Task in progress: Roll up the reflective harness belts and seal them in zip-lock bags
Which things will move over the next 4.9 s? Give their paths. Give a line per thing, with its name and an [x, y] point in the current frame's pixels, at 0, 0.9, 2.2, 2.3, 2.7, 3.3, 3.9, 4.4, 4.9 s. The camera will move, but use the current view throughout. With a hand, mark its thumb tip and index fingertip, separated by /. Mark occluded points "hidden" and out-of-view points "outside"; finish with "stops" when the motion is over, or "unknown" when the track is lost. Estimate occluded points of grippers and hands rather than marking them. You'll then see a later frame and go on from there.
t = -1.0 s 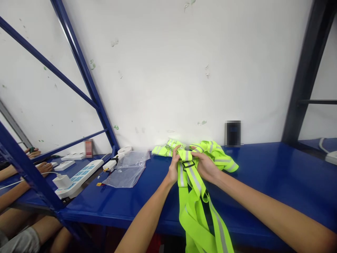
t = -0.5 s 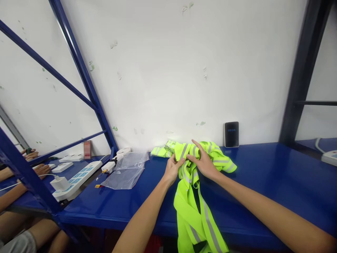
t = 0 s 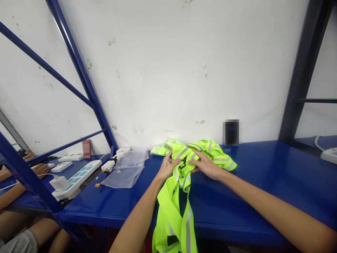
neon reflective harness belt: [177, 197] [182, 190] [185, 180] [190, 180] [184, 180] [182, 176] [188, 172] [186, 167] [180, 186]
left hand: [181, 159]/[179, 151] [177, 157]/[185, 157] [185, 159]/[186, 154] [182, 156]/[187, 154] [174, 152]/[185, 154] [180, 158]/[179, 150] [183, 156]/[190, 157] [187, 175]/[186, 172] [176, 186]/[181, 190]
right hand: [188, 163]/[183, 149] [195, 167]/[181, 155] [190, 156]/[187, 146] [190, 157]/[186, 147] [196, 161]/[184, 153] [189, 161]/[185, 148] [188, 158]/[189, 147] [195, 161]/[186, 147] [195, 177]/[176, 177]

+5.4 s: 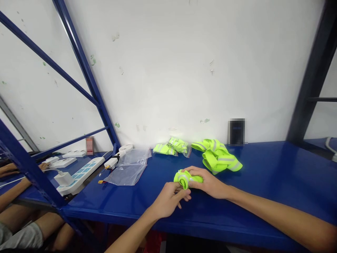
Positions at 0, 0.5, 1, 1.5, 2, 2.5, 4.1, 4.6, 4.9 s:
neon reflective harness belt: [186, 179] [190, 180] [190, 180] [194, 179] [190, 177] [181, 169] [194, 176] [182, 181] [173, 182]
clear zip-lock bag: [125, 175] [125, 175] [125, 175] [125, 175] [126, 174] [158, 169] [171, 179] [176, 181] [176, 181]
left hand: [189, 192]/[190, 196] [191, 179]/[186, 163] [196, 187]/[190, 179] [200, 190]/[192, 173] [140, 177]/[138, 174] [167, 161]/[170, 167] [198, 189]/[194, 167] [197, 191]/[192, 173] [194, 184]/[190, 170]
right hand: [188, 183]/[183, 181] [193, 176]/[185, 170] [190, 169]/[199, 176] [187, 177]/[183, 175] [188, 171]/[187, 167] [185, 177]/[179, 164] [195, 159]/[188, 160] [186, 178]/[186, 175] [192, 172]/[186, 176]

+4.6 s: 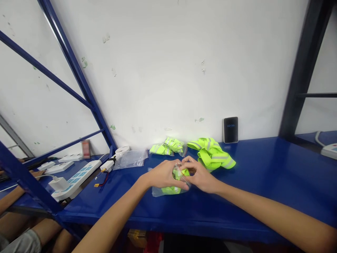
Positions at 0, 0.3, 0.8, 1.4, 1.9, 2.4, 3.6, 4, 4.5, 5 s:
neon reflective harness belt: [176, 181] [168, 184] [166, 181] [166, 181] [167, 180] [168, 182] [167, 178] [166, 180] [168, 185] [170, 191]
clear zip-lock bag: [168, 183] [169, 183] [167, 180] [167, 180] [167, 180] [168, 182] [167, 177] [165, 180] [167, 185] [167, 192]
left hand: [190, 191]/[186, 173] [187, 185]/[184, 171] [177, 162]/[175, 165] [177, 159]/[173, 167] [177, 159]/[176, 163] [178, 163]/[179, 165] [175, 162]/[177, 160] [176, 167]/[177, 170] [179, 167]/[174, 169] [179, 172]/[167, 170]
right hand: [179, 179]/[180, 175] [186, 173]/[180, 177] [182, 177]/[185, 175] [177, 169]/[179, 171] [178, 168]/[180, 170] [179, 167]/[178, 169] [181, 170]/[181, 173] [180, 170]/[180, 172] [183, 169]/[180, 171] [181, 171]/[180, 176]

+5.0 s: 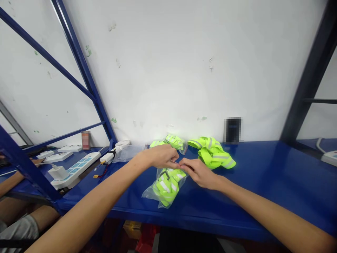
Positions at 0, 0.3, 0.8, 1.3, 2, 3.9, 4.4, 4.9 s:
neon reflective harness belt: [168, 186] [166, 186] [169, 137] [158, 152] [163, 148] stops
clear zip-lock bag: [166, 186] [165, 187] [169, 137] [159, 154] [164, 149] [161, 149] stops
neon reflective harness belt: [215, 154] [215, 154] [215, 154] [210, 158] [212, 159] [199, 154] [186, 178] [193, 185]
left hand: [180, 168]/[168, 164] [181, 164]/[165, 163] [146, 156]/[146, 153] [150, 157]/[147, 153] [166, 158]/[170, 156] [193, 164]/[186, 146] [190, 159]/[188, 153] [186, 161]/[187, 154]
right hand: [182, 166]/[180, 171] [180, 168]/[180, 173] [180, 133]/[185, 131] [193, 145]/[190, 142] [211, 155]/[207, 144] [212, 137]/[213, 136] [201, 150]/[198, 146] [205, 146]/[203, 143]

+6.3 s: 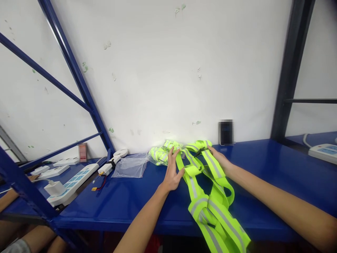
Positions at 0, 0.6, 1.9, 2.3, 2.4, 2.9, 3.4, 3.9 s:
neon reflective harness belt: [211, 193] [210, 193] [194, 182] [200, 186] [201, 186] [195, 180] [194, 164] [194, 171]
left hand: [183, 167]/[177, 149] [177, 153]/[180, 161] [174, 142]/[177, 143] [166, 145]/[173, 143] [170, 143]/[177, 141] [164, 138]/[171, 137] [178, 136]/[179, 131] [179, 140]/[177, 135]
right hand: [206, 146]/[203, 155] [200, 155]/[206, 160] [190, 138]/[189, 133] [191, 149]/[187, 148] [189, 148]/[188, 152] [194, 127]/[195, 132] [209, 130]/[198, 126] [193, 148]/[184, 144]

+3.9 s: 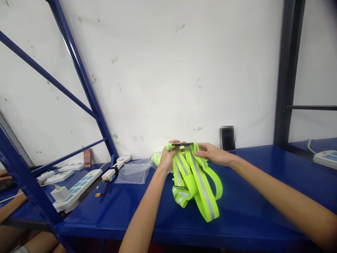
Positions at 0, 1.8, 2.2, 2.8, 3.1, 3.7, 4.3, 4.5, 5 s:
neon reflective harness belt: [195, 177] [195, 189] [195, 188] [196, 188] [195, 181] [192, 175] [193, 175] [196, 169] [195, 169]
left hand: [181, 146]/[178, 141] [190, 167]/[189, 163] [192, 168]/[193, 167] [192, 167]/[190, 160] [188, 163]/[188, 156] [186, 164]/[183, 155] [184, 165]/[183, 158] [187, 162]/[183, 153] [183, 162]/[192, 161]
right hand: [194, 154]/[185, 150] [193, 165]/[192, 159] [195, 165]/[193, 155] [193, 163]/[190, 162] [196, 161]/[192, 152] [192, 165]/[189, 153] [193, 161]/[189, 155] [199, 155]/[197, 148] [200, 160]/[200, 145]

